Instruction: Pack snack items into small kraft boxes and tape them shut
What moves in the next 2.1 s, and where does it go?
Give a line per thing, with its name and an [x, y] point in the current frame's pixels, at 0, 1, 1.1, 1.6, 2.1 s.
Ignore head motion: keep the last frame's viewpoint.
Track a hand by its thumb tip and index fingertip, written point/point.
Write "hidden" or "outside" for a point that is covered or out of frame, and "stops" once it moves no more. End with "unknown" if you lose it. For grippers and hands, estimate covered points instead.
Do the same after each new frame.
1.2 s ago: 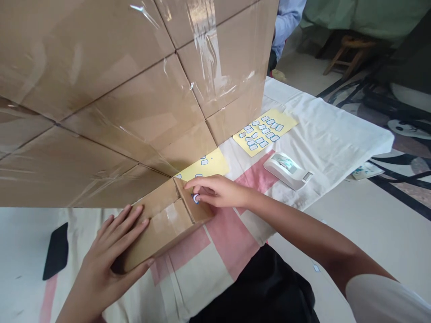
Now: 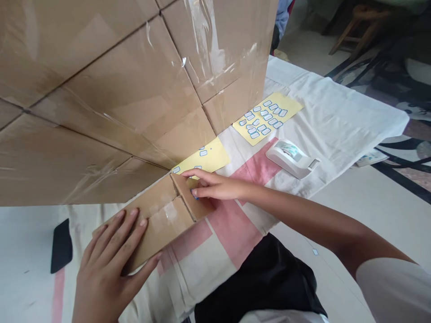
right hand: [191, 192]/[180, 178] [198, 199]/[182, 180] [196, 198]/[182, 181] [193, 191]/[184, 183] [192, 192]/[184, 184]

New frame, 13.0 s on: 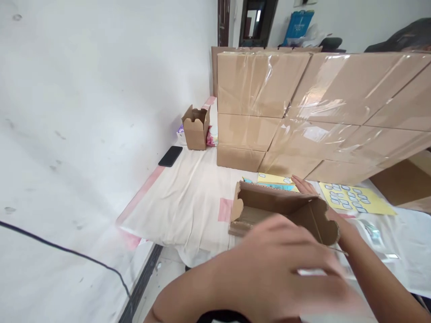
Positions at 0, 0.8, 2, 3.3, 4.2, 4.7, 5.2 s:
small kraft box: [283, 214] [285, 233] [277, 227] [269, 218] [267, 211] stops
turquoise snack bag: [276, 187] [354, 157] hidden [277, 212] [277, 212] hidden hidden

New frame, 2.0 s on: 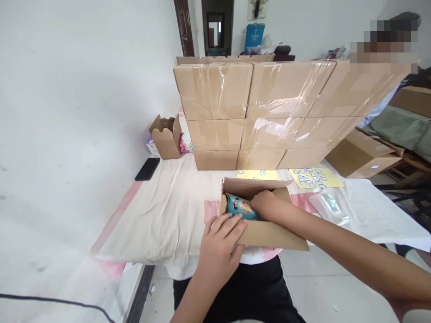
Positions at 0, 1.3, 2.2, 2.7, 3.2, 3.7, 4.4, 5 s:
small kraft box: [261, 217] [254, 210] [251, 204] [247, 204] [249, 203] [250, 205] [251, 205] [244, 203]
left hand: [233, 238]/[248, 222] [236, 217]/[237, 209] [229, 198]/[226, 187] [225, 194]/[217, 176] [226, 195]/[219, 175] [226, 196]/[229, 187] stops

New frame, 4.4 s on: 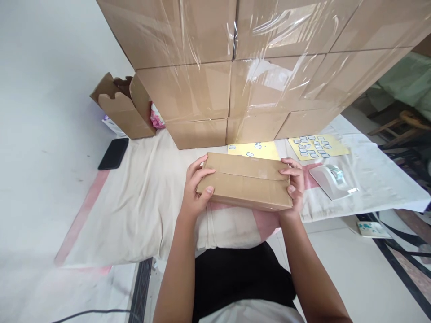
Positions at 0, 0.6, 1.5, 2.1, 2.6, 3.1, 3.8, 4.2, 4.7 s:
small kraft box: [246, 182] [243, 180] [242, 188] [245, 191] [244, 191] [242, 192] [236, 165] [238, 154] [235, 152]
left hand: [213, 185]/[215, 172] [211, 186]/[213, 173] [209, 183]/[212, 174] [211, 180]/[213, 172] [209, 184]/[212, 178] [208, 192]/[213, 182] [207, 161]/[212, 153] [211, 148]/[217, 142] [211, 157]/[213, 142]
right hand: [288, 185]/[280, 175] [288, 172]/[277, 171] [282, 173]/[283, 161] [285, 175]/[285, 160] [282, 171]/[280, 156] [301, 180]/[295, 171] [339, 194]/[348, 185] [340, 193]/[344, 187] [339, 193]/[351, 183]

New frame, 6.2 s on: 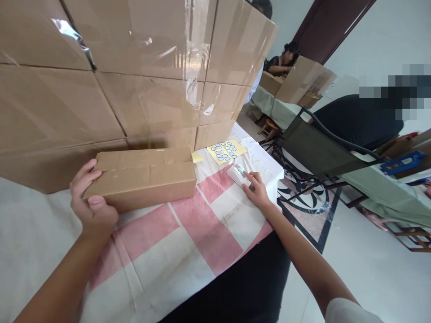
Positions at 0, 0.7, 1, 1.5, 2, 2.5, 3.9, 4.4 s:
small kraft box: [143, 179] [150, 174] [145, 172] [145, 171] [148, 174] [150, 178] stops
left hand: [100, 198]/[99, 170] [106, 194]/[104, 169] [106, 191]/[104, 166] [109, 189]/[106, 165] [108, 193]/[106, 169] [110, 189]/[107, 169] stops
right hand: [244, 184]/[243, 172] [239, 179]/[244, 157] [245, 173]/[238, 167] [244, 169]/[238, 162] [243, 168]/[240, 167] [239, 165]/[247, 170] [249, 186]/[249, 166] [250, 185]/[247, 171]

